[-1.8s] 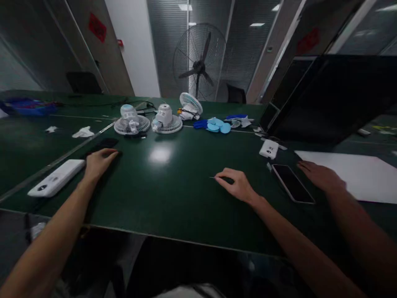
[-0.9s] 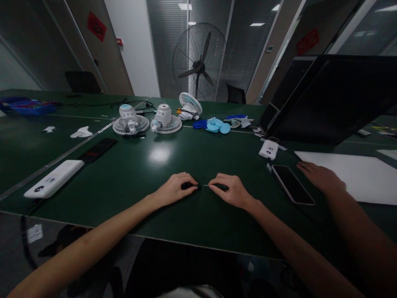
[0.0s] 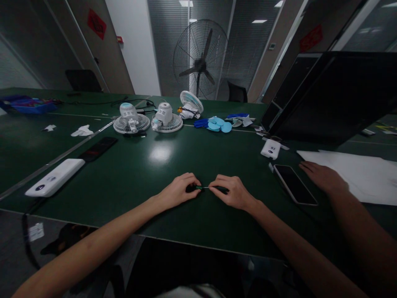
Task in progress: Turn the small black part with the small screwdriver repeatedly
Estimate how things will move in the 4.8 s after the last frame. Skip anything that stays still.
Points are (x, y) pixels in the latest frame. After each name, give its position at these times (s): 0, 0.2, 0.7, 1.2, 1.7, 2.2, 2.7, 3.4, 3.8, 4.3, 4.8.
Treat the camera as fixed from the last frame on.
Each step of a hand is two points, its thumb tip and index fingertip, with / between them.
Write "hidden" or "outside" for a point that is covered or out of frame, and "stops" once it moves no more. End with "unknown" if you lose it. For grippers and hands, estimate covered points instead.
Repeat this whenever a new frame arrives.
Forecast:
small black-handled screwdriver: (216, 188) (214, 189) (215, 184) (222, 180) stops
small black part: (195, 188) (195, 188) (196, 187) (171, 174) (136, 153) stops
left hand: (200, 192)/(201, 189) (200, 192)/(201, 189) (200, 192)/(202, 188) (166, 175)/(172, 172) (135, 157)/(133, 151) (130, 158)/(129, 156) (125, 152)/(125, 149) (129, 151)/(127, 149) (130, 151)/(129, 147) (132, 152)/(130, 149) (134, 154)/(134, 151)
right hand: (212, 190)/(209, 188) (210, 191)/(207, 189) (209, 187)/(205, 184) (217, 181)/(213, 180) stops

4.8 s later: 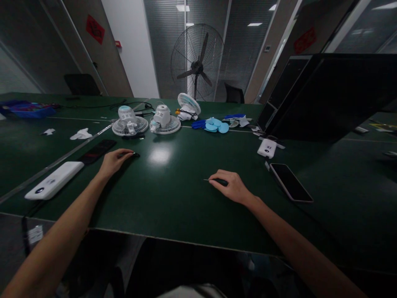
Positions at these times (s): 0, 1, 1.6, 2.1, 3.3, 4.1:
small black-handled screwdriver: (217, 180) (217, 181) (217, 181) (216, 181) (216, 182) (207, 183)
small black part: (135, 155) (136, 155) (137, 156) (137, 157) (194, 180) (191, 181)
left hand: (133, 156)/(132, 153) (134, 156)/(134, 154) (135, 157)/(135, 155) (136, 158)/(135, 156) (197, 185)/(199, 180) (198, 186)/(200, 183)
right hand: (213, 182)/(209, 180) (212, 183)/(209, 181) (212, 183)/(209, 182) (212, 183)/(209, 181) (211, 183)/(208, 182) (203, 185)/(199, 182)

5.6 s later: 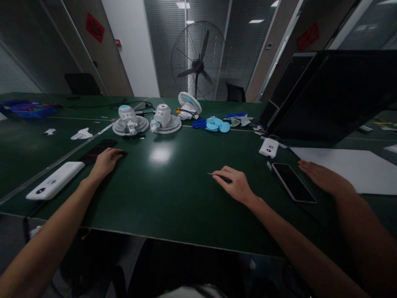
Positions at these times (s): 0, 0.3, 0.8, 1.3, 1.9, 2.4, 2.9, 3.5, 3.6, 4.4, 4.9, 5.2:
small black-handled screwdriver: (220, 176) (221, 176) (221, 176) (219, 177) (219, 177) (219, 177) (219, 178) (219, 178) (218, 179) (218, 185) (213, 186) (214, 185)
small black part: (123, 153) (122, 154) (122, 154) (122, 154) (123, 154) (123, 154) (129, 155) (137, 156) (149, 160) (194, 185) stops
left hand: (123, 156)/(124, 152) (120, 160)/(116, 156) (117, 162)/(113, 160) (118, 160)/(116, 160) (124, 153)/(122, 151) (122, 154)/(120, 153) unknown
right hand: (216, 177)/(212, 174) (216, 177)/(213, 174) (216, 178)/(213, 174) (216, 178)/(212, 175) (215, 179)/(211, 176) (215, 179)/(211, 175) (214, 179)/(211, 176) (214, 180)/(211, 177) (215, 181)/(211, 178) (213, 187)/(210, 186) (208, 189)/(204, 186) (208, 187)/(204, 184)

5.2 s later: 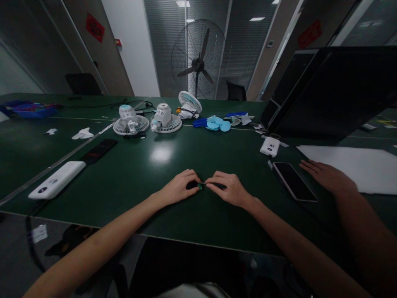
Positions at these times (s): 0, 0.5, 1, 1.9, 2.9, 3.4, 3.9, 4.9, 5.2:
small black part: (195, 185) (197, 186) (176, 174) (118, 155) stops
left hand: (200, 189)/(201, 186) (200, 191)/(203, 187) (176, 178)/(181, 173) (111, 157)/(108, 152) (112, 156)/(109, 157) (112, 156)/(110, 155) (113, 156)/(110, 156) (119, 153)/(117, 152) (117, 153)/(116, 153)
right hand: (208, 186)/(205, 183) (213, 184)/(210, 182) stops

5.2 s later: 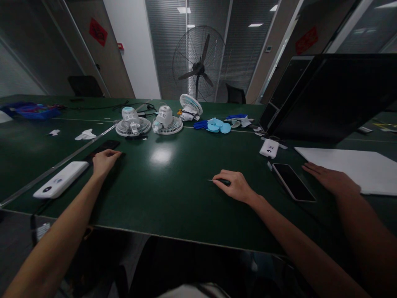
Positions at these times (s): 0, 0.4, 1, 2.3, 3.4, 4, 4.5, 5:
small black-handled screwdriver: (220, 180) (220, 181) (220, 181) (220, 181) (219, 182) (217, 184) (212, 182) (219, 180)
small black part: (122, 154) (122, 155) (123, 155) (124, 156) (196, 182) stops
left hand: (120, 154)/(118, 154) (121, 153)/(119, 153) (125, 156)/(124, 157) (123, 157)/(121, 155) (201, 185)/(200, 183) (201, 188)/(203, 184) (201, 187)/(202, 185) (199, 189)/(204, 181)
right hand: (216, 182)/(213, 181) (216, 183)/(213, 180) (216, 183)/(213, 180) (216, 183)/(213, 181) (214, 184)/(211, 182) (212, 187)/(209, 184) (208, 184)/(205, 182) (213, 182)/(210, 180)

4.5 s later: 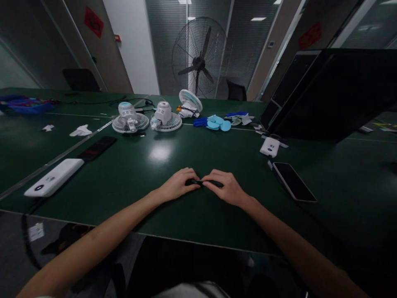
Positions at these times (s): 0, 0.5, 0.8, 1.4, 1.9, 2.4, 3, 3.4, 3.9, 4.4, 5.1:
small black-handled screwdriver: (212, 182) (219, 180) (220, 180) (220, 180) (222, 177) stops
small black part: (194, 182) (197, 183) (198, 184) (198, 184) (199, 183) (132, 151) (121, 151) stops
left hand: (201, 187)/(201, 184) (198, 189)/(203, 181) (190, 184)/(197, 181) (188, 176)/(191, 176) (199, 188)/(205, 183) (135, 154)/(135, 151) (114, 148)/(114, 145) stops
right hand: (208, 185)/(204, 182) (213, 182)/(210, 179) (215, 181)/(211, 179) (215, 181)/(211, 179) (216, 178)/(213, 176) stops

